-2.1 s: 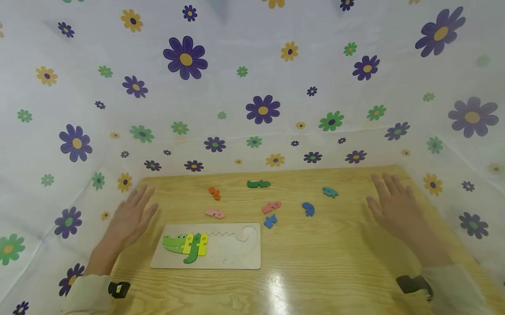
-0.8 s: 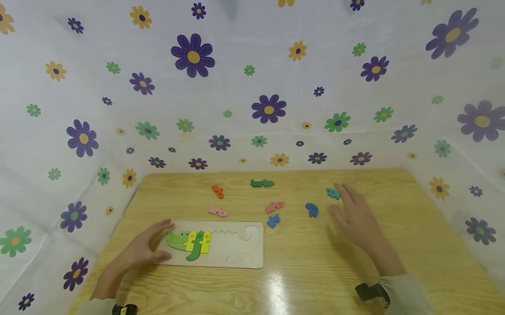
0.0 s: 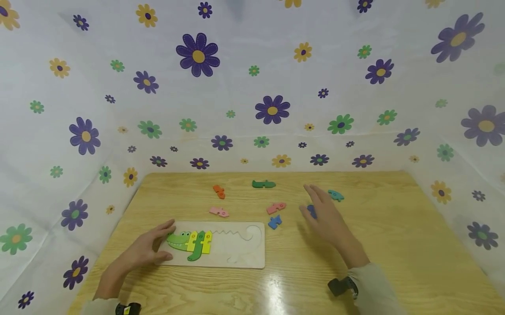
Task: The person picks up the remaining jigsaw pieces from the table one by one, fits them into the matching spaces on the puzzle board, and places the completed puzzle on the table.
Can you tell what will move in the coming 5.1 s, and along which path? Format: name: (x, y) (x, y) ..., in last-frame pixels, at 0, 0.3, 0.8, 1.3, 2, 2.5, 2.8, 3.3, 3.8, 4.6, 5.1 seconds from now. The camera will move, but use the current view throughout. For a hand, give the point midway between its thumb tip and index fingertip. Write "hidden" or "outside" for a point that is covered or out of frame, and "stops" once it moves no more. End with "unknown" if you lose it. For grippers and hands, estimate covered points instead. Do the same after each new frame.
wooden crocodile puzzle board: (211, 244) (213, 244) (216, 246) (224, 251) (227, 254) (231, 256) (236, 258) (239, 258) stops
left hand: (180, 239) (180, 240) (183, 242) (189, 248) (191, 250) (195, 252) (200, 253) (202, 254) stops
right hand: (303, 194) (286, 194) (268, 192) (256, 190) (237, 189) (231, 189) (228, 189) (222, 191) stops

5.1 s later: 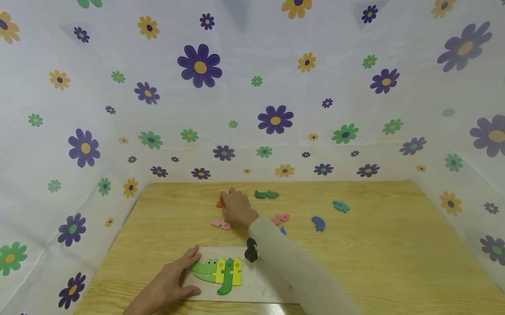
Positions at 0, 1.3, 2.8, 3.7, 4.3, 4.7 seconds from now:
wooden crocodile puzzle board: (244, 273) hidden (270, 271) (278, 266) (279, 264) (280, 261)
orange puzzle piece: (223, 203) (246, 199) (292, 215) (313, 215) stops
right hand: (226, 203) (247, 199) (291, 216) (309, 216) stops

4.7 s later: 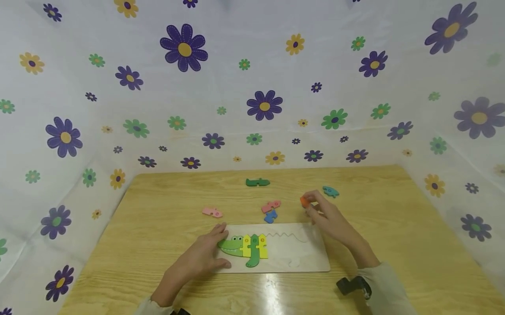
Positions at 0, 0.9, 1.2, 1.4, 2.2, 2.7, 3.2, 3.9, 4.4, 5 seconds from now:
orange puzzle piece: (305, 201) (301, 211) (301, 212) (300, 213) (298, 218) (296, 218) (296, 221) (292, 225) (288, 228) (284, 233)
right hand: (302, 202) (294, 211) (294, 212) (293, 213) (295, 218) (292, 218) (292, 221) (289, 225) (285, 229) (282, 233)

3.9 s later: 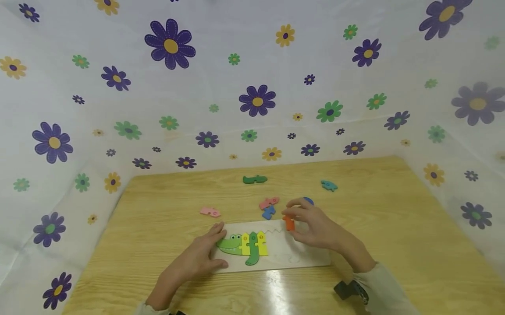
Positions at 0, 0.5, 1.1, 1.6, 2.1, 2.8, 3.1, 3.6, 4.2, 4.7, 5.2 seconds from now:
orange puzzle piece: (290, 222) (286, 226) (282, 230) (279, 236) (275, 240) (271, 244) stops
right hand: (287, 222) (283, 226) (280, 230) (275, 236) (272, 240) (268, 244) stops

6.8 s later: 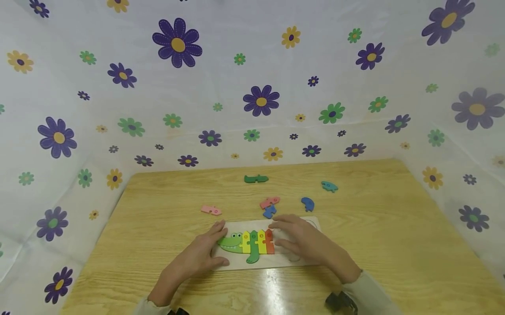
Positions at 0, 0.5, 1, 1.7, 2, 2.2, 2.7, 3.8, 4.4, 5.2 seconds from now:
right hand: (273, 233) (268, 220) (262, 211) (249, 204) (240, 201) (236, 201) (228, 201) (217, 206) (215, 209) (221, 207)

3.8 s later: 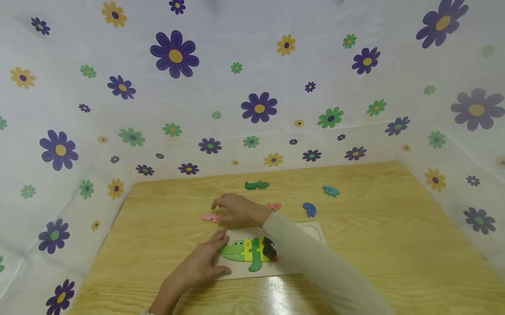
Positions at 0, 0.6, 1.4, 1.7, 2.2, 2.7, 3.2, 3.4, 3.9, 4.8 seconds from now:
light pink puzzle piece: (211, 218) (212, 217) (217, 216) (220, 215) (228, 209) (241, 210) (252, 212) (255, 214) (262, 217) (270, 223)
right hand: (218, 213) (216, 216) (222, 214) (225, 213) (231, 208) (244, 209) (254, 212) (256, 212) (262, 216) (265, 221)

